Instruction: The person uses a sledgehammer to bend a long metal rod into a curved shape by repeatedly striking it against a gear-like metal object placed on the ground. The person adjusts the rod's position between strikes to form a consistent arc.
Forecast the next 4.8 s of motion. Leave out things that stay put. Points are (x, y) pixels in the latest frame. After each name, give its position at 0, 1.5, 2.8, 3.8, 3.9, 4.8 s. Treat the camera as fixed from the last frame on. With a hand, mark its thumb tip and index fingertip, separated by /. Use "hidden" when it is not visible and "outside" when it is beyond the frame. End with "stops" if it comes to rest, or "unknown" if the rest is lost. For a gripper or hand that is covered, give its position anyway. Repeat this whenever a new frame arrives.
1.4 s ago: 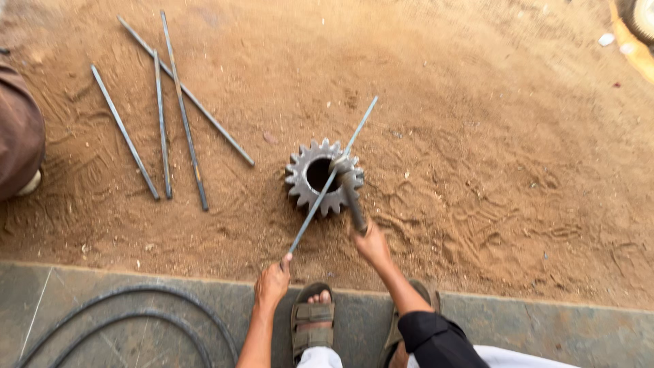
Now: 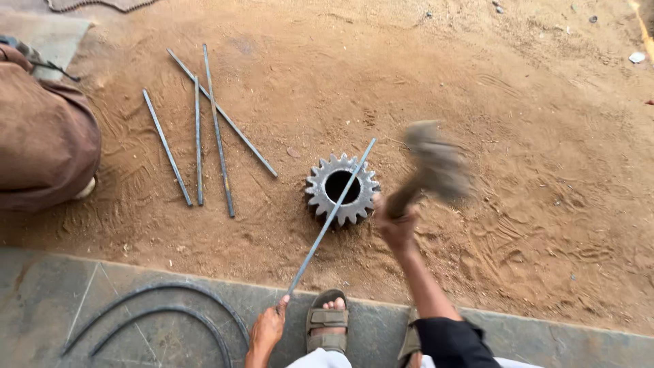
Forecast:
wooden-handled sledgehammer: (417, 181) (383, 180) (368, 227) (374, 228) (375, 229) (394, 197)
long metal rod: (331, 217) (317, 240) (339, 195) (356, 162) stops
left hand: (287, 294)/(280, 313) (269, 322)/(263, 349) (311, 264)/(303, 264) (327, 237)/(322, 262) (324, 238)/(319, 262) (323, 233)/(318, 258)
right hand: (375, 199)/(380, 209) (366, 208)/(373, 216) (377, 274)/(379, 274) (366, 261)/(379, 268) (367, 261)/(378, 270) (382, 241)/(385, 249)

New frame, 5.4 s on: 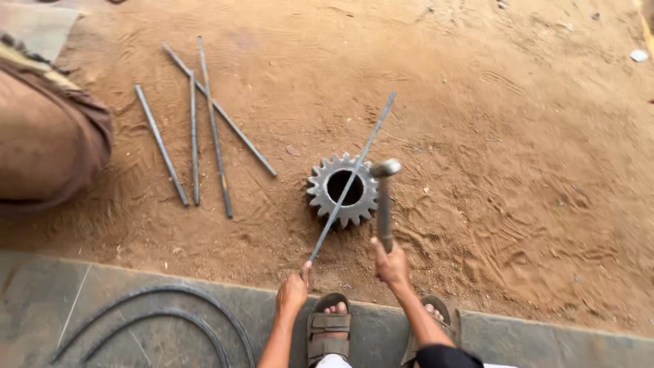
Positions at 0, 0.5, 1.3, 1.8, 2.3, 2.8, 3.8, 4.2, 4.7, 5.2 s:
wooden-handled sledgehammer: (384, 201) (474, 190) (372, 200) (515, 143) (415, 163) (358, 207) (382, 160) (393, 173) (392, 225) (386, 256)
long metal rod: (353, 177) (338, 202) (332, 220) (319, 228) (312, 233) (306, 249) (299, 251) (295, 256) (324, 215) (349, 178)
left hand: (311, 256)/(301, 281) (295, 279)/(288, 306) (285, 298)/(277, 328) (270, 308)/(261, 336) (261, 306)/(250, 342) (258, 320)/(244, 349) (245, 330)/outside (239, 333)/outside (278, 293)/(272, 317) (305, 260)/(302, 267)
right hand: (371, 237)/(374, 245) (395, 204)/(397, 204) (367, 232)/(370, 233) (416, 188)/(418, 192) (388, 221)/(392, 224) (359, 235)/(365, 228) (375, 221)/(382, 224) (374, 204)/(376, 211) (388, 269)/(391, 276) (372, 285)/(378, 296)

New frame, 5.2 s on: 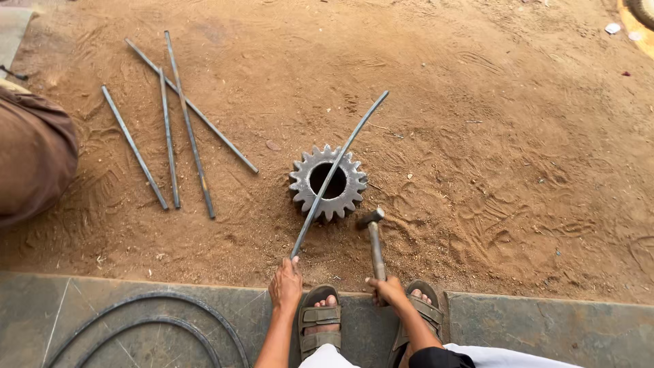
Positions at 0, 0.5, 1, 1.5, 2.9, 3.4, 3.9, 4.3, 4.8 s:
wooden-handled sledgehammer: (375, 245) (384, 252) (385, 253) (397, 190) (388, 170) (351, 197) (474, 161) (394, 161) (348, 201)
long metal rod: (333, 170) (334, 172) (336, 163) (337, 166) (324, 195) (312, 215) (307, 230) (296, 231) (293, 247)
left hand: (295, 255)/(292, 262) (298, 262)/(291, 254) (311, 251)/(309, 272) (301, 248)/(297, 268) (284, 283)/(274, 315) (270, 302)/(260, 327) (261, 320)/(252, 354) (250, 323)/(240, 356) (245, 333)/(235, 366)
right hand: (363, 275)/(369, 285) (368, 264)/(371, 273) (387, 245)/(370, 264) (390, 233)/(391, 237) (367, 226)/(374, 228) (353, 232)/(361, 227) (386, 192)/(390, 193) (370, 217)/(377, 225) (359, 229)/(362, 228)

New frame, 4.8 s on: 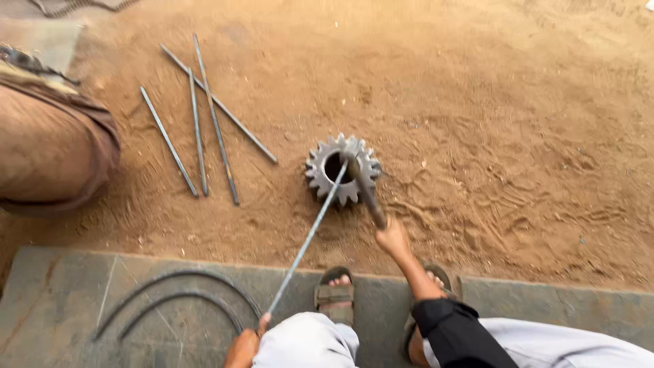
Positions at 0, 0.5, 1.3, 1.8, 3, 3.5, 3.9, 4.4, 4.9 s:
wooden-handled sledgehammer: (363, 189) (418, 149) (372, 181) (373, 202) (383, 202) (381, 206) (382, 207) (381, 207) (396, 169)
long metal rod: (312, 234) (309, 234) (304, 236) (269, 251) (243, 112) (303, 179) (337, 183) (355, 151) (363, 142)
left hand: (268, 311)/(259, 342) (258, 317)/(246, 349) (251, 309)/(236, 350) (170, 353)/(147, 365) (275, 166)/(266, 157) (301, 286)/(293, 291) (313, 268)/(303, 275) (316, 231)/(312, 240) (323, 216)/(316, 232)
right hand: (373, 215)/(377, 214) (378, 180)/(383, 185) (383, 220)/(385, 216) (387, 242)/(389, 242) (387, 245)/(395, 250) (382, 248)/(393, 260) (383, 251)/(393, 262) (378, 244)/(389, 245) (389, 213)/(395, 216)

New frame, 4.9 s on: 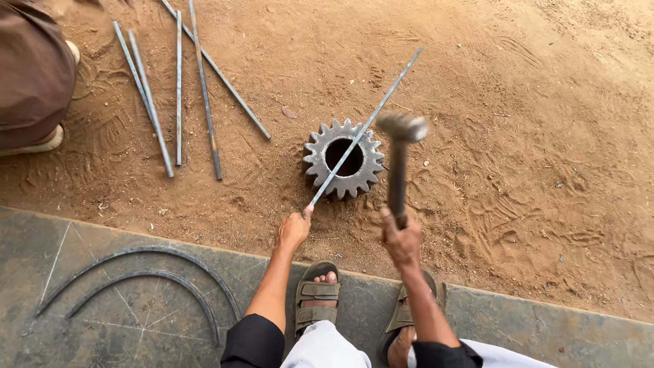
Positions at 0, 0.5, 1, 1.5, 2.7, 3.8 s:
wooden-handled sledgehammer: (399, 166) (375, 179) (563, 198) (491, 108) (391, 177) (621, 192)
long metal rod: (365, 129) (361, 136) (354, 149) (348, 155) (330, 165) (314, 197)
left hand: (311, 203)/(301, 218) (311, 211)/(305, 228) (297, 222)/(288, 240) (295, 231)/(281, 246) (269, 248)/(257, 267) (253, 275)/(239, 296)
right hand: (385, 212)/(389, 215) (365, 213)/(371, 218) (421, 167)/(428, 167) (421, 177)/(424, 180) (369, 212)/(374, 220) (455, 152)/(461, 154)

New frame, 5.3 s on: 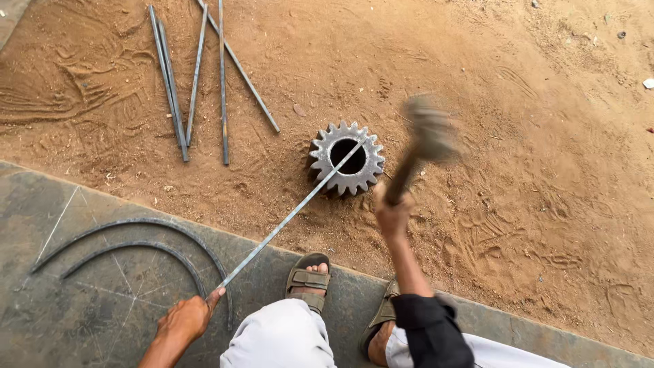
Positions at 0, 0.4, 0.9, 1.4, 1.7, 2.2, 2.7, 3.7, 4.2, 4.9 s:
wooden-handled sledgehammer: (414, 156) (460, 112) (384, 182) (366, 201) (369, 203) (404, 169) (362, 183) (485, 123) (401, 165) (393, 163)
long metal rod: (294, 213) (290, 213) (282, 219) (347, 147) (358, 142) (371, 133) (364, 146) (339, 169) (328, 173) (320, 176)
left hand: (219, 289)/(202, 313) (214, 288)/(196, 310) (209, 293)/(188, 315) (291, 221)/(284, 229) (303, 220)/(296, 217) (313, 201)/(303, 222) (301, 212)/(290, 228) (273, 232)/(259, 249) (261, 241)/(246, 261) (250, 242)/(235, 260)
right hand: (377, 196)/(382, 200) (404, 181)/(410, 189) (369, 228)/(372, 237) (363, 246)/(367, 253) (357, 236)/(367, 241) (378, 213)/(381, 221) (363, 213)/(367, 210) (410, 179)/(412, 183) (371, 209)/(375, 212) (369, 210)/(375, 213)

